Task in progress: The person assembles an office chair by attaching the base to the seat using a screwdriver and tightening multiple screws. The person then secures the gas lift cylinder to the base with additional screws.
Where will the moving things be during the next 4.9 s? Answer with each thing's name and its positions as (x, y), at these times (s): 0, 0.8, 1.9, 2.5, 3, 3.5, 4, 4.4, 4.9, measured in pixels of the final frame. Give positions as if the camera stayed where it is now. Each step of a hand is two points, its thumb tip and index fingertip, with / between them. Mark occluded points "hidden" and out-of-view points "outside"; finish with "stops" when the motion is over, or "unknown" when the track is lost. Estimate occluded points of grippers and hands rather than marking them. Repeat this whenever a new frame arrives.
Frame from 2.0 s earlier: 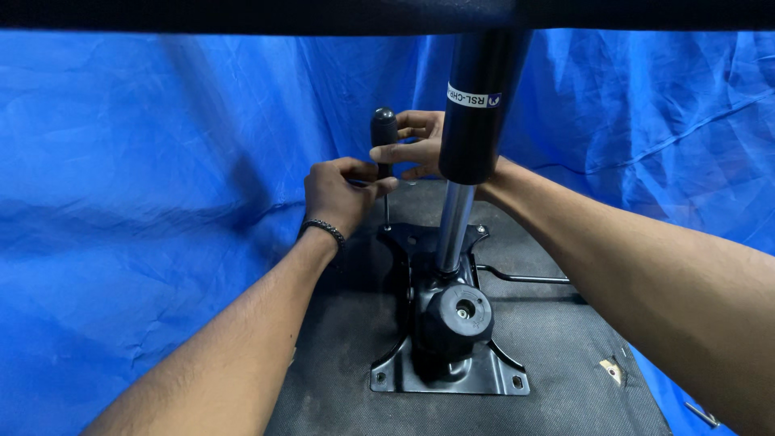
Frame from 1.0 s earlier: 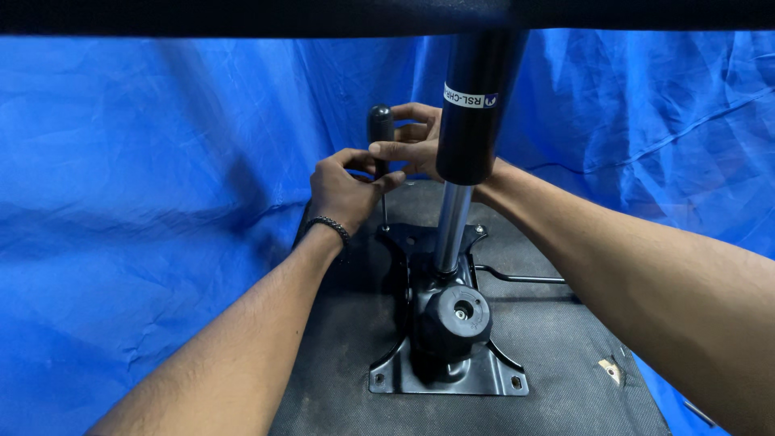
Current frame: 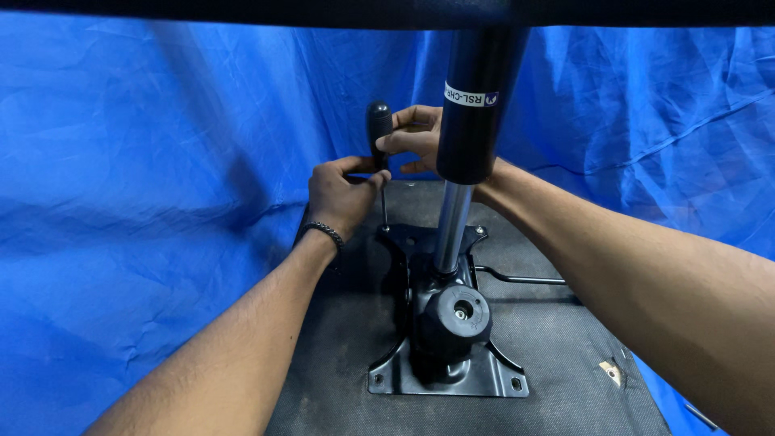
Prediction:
left hand: (390, 173)/(383, 164) (392, 171)/(377, 171) (394, 172)/(375, 167) (399, 179)/(369, 180) (392, 178)/(369, 173) (398, 179)/(367, 179) (397, 180)/(369, 179) (392, 174)/(371, 169) (394, 178)/(369, 173)

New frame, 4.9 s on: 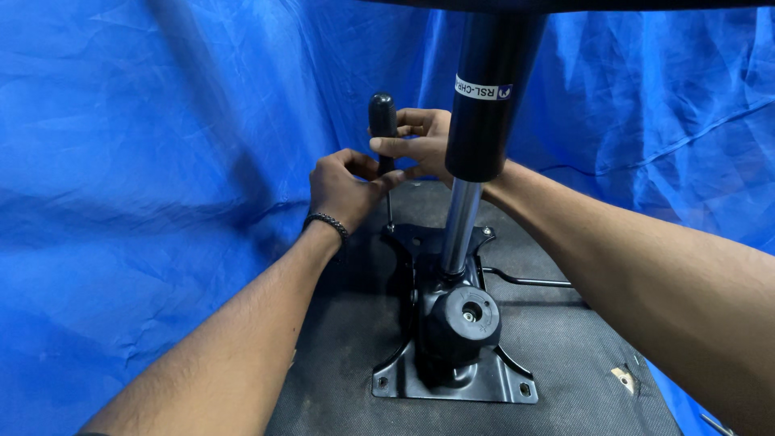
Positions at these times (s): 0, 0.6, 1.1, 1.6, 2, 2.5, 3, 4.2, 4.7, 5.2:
black-handled screwdriver: (385, 155) (384, 152) (385, 151) (385, 150) (394, 147) (393, 148) (399, 146) stops
left hand: (400, 176)/(374, 170) (405, 170)/(374, 162) (410, 165)/(387, 161) (404, 164)/(385, 162) (403, 165)/(385, 162) (407, 163)/(392, 161) (408, 162)/(393, 156) (410, 165)/(393, 162) stops
right hand: (380, 144)/(383, 130) (377, 139)/(386, 123) (379, 138)/(386, 112) (376, 137)/(385, 120) (386, 132)/(389, 113) (390, 137)/(390, 121) (398, 136)/(392, 119) (388, 147)/(396, 130) (392, 143)/(394, 129) (386, 145)/(388, 132)

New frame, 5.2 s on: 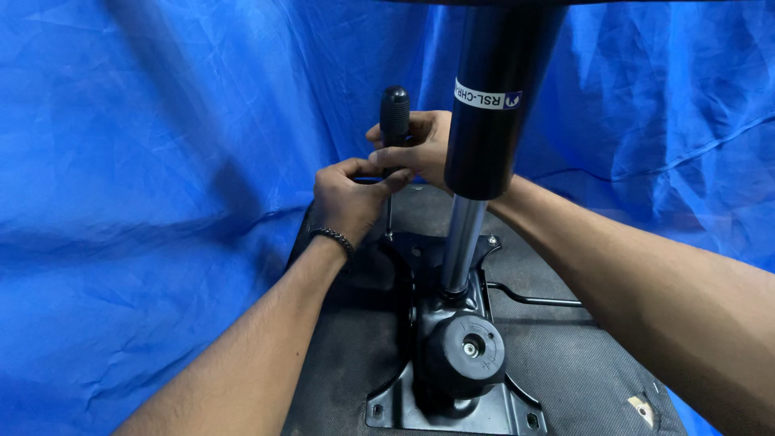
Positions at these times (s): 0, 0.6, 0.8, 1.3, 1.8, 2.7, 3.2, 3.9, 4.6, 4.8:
black-handled screwdriver: (392, 151) (388, 155) (379, 152) (381, 152) (378, 152) (382, 153) (398, 154) (502, 160) (605, 269) (603, 323)
left hand: (410, 177)/(389, 178) (399, 177)/(382, 173) (397, 167)/(381, 163) (395, 169)/(382, 158) (403, 167)/(384, 164) (401, 179)/(374, 173) (389, 239)/(391, 233) (372, 205)/(364, 227) (375, 264)/(360, 275) (404, 282)/(392, 299)
right hand: (380, 157)/(382, 141) (378, 155)/(383, 140) (375, 155)/(377, 142) (376, 153)/(380, 140) (378, 148)/(378, 135) (375, 149)/(379, 136) (399, 154)/(388, 125) (495, 134)/(502, 142) (614, 220)/(634, 237) (564, 251)/(589, 270)

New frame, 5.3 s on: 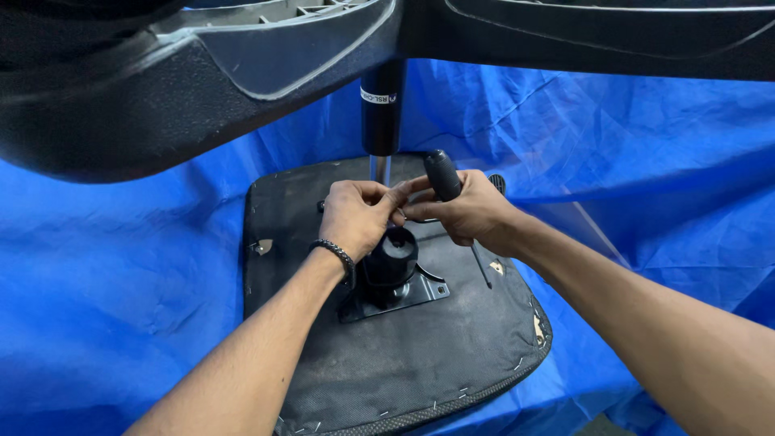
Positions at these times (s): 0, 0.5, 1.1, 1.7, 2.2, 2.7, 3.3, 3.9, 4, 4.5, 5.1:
black-handled screwdriver: (461, 216) (547, 253) (602, 290) (589, 226) (501, 159) (447, 145) (437, 148) (436, 144) (434, 145) stops
metal screw: (401, 210) (503, 239) (559, 268) hidden hidden hidden hidden hidden hidden hidden hidden
left hand: (408, 186)/(401, 209) (445, 203)/(432, 206) (460, 220)/(451, 224) (449, 232)/(440, 234) (444, 234)/(438, 207) (455, 248)/(427, 236) (462, 249)/(427, 229) (454, 248)/(427, 227) (452, 250)/(427, 224) (451, 247)/(427, 223) (449, 246)/(425, 229)
right hand: (411, 212)/(403, 198) (517, 232)/(518, 241) (565, 275)/(573, 277) (554, 203)/(568, 209) (476, 139)/(495, 143) (450, 145)/(452, 136) (439, 147)/(443, 140) (436, 137)/(439, 135) (435, 137)/(438, 134) (436, 140)/(440, 138) (437, 141)/(442, 140)

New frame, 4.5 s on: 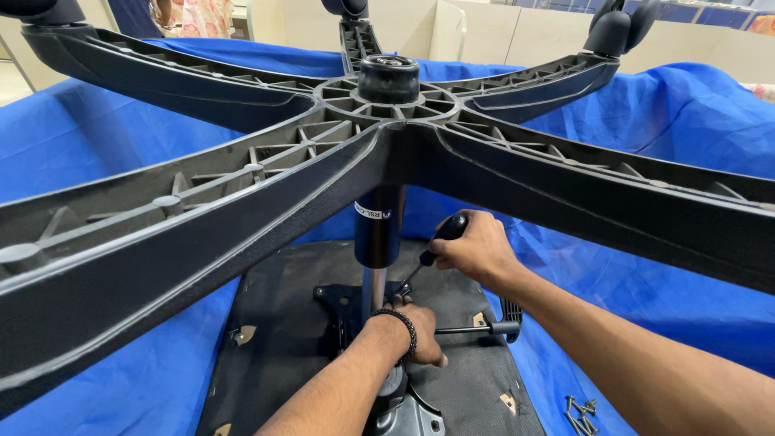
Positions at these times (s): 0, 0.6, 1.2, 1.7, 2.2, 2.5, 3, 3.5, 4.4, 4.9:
black-handled screwdriver: (432, 252) (435, 254) (435, 250) (431, 255) (434, 254) (438, 256) (435, 258) (426, 263) (425, 272) (428, 271)
left hand: (442, 367)/(420, 326) (439, 366)/(417, 334) (440, 366)/(420, 329) (417, 353)/(416, 330) (428, 346)/(417, 337) (445, 351)/(421, 332) (448, 350)/(420, 326) (444, 354)/(420, 331) (447, 347)/(424, 323) (445, 334)/(419, 287)
right hand: (435, 245)/(440, 241) (437, 245)/(443, 243) (437, 242)/(444, 239) (428, 249)/(449, 259) (440, 252)/(451, 251) (456, 262)/(443, 247) (437, 260)/(451, 248) (440, 258)/(454, 257) (437, 266)/(449, 278) (445, 275)/(443, 266)

